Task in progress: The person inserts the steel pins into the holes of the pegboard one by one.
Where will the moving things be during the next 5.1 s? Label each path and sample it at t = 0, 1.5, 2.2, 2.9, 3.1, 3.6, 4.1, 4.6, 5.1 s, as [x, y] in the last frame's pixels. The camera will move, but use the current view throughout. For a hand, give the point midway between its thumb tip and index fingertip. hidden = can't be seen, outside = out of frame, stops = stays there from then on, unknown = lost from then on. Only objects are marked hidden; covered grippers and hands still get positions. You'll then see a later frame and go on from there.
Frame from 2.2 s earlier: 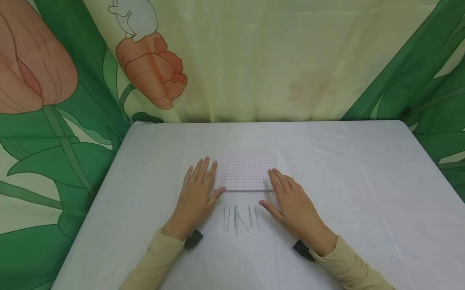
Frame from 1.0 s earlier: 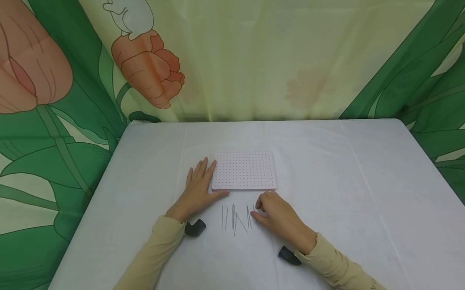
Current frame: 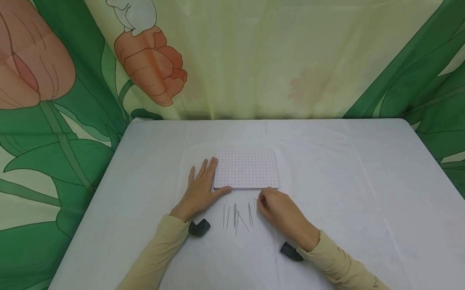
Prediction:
steel pin: [258, 201] [258, 175] [251, 165] stops
right hand: [264, 203] [262, 174] [255, 164] [253, 166] [252, 167] [253, 166] [258, 176] [259, 195] [256, 205]

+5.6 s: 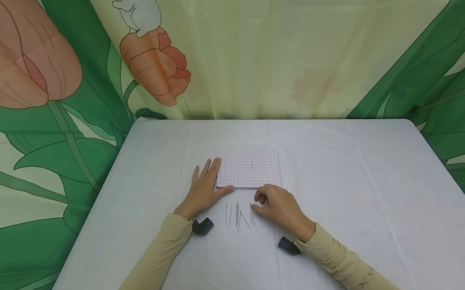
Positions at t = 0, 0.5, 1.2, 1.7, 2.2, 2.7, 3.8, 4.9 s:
steel pin: [253, 213] [253, 213] [253, 213] [253, 213] [253, 209] [254, 206] [253, 202] [260, 187]
right hand: [258, 207] [261, 205] [263, 206] [258, 210] [259, 209] [263, 209] [261, 206] [265, 187]

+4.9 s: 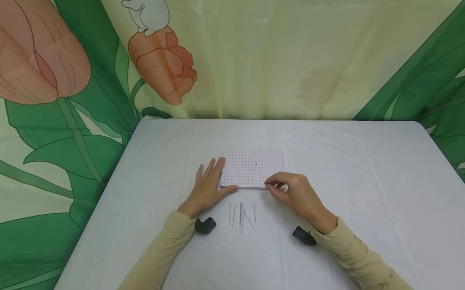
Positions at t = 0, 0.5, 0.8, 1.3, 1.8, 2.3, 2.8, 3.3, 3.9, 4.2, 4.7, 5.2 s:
steel pin: [265, 187] [266, 173] [264, 168] [261, 165] stops
right hand: [270, 187] [270, 173] [269, 167] [266, 165] [265, 165] [264, 165] [263, 165] [265, 167] [263, 181] [262, 189] [258, 201] [257, 208]

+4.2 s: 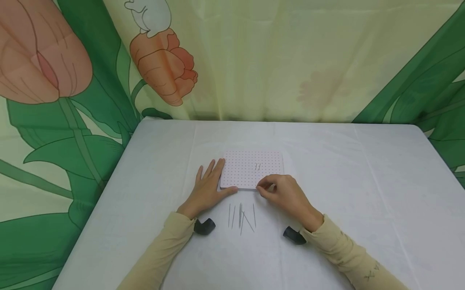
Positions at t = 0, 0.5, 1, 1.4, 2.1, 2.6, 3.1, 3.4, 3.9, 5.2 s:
steel pin: [254, 215] [254, 215] [254, 215] [254, 215] [254, 208] [255, 207] [255, 206] [254, 207] [255, 203] [253, 198]
right hand: [262, 190] [258, 202] [257, 210] [255, 213] [261, 211] [264, 211] [264, 208] [264, 207] [262, 205] [256, 199]

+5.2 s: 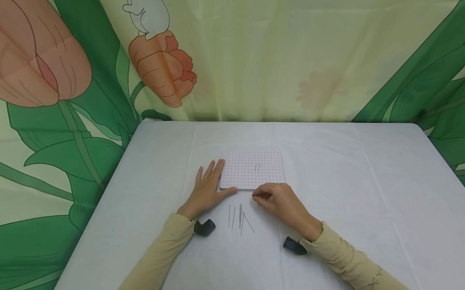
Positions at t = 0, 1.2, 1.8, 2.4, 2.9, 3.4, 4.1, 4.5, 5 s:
steel pin: [253, 198] [258, 176] [256, 172] stops
right hand: [255, 200] [262, 176] [261, 172] [259, 171] [259, 171] [261, 176] [252, 198] [249, 210] [247, 219]

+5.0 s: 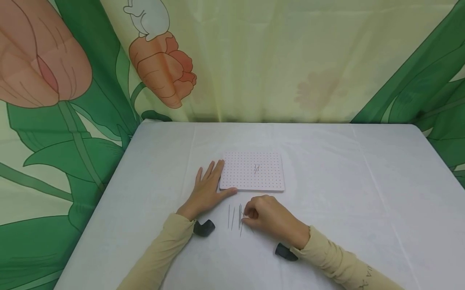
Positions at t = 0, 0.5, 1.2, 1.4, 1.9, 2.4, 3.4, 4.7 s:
steel pin: [246, 219] [246, 217] [246, 213] [246, 212] [244, 210] [244, 209] [241, 206] [255, 183]
right hand: [246, 220] [249, 218] [255, 216] [256, 215] [255, 210] [253, 209] [245, 205] [260, 182]

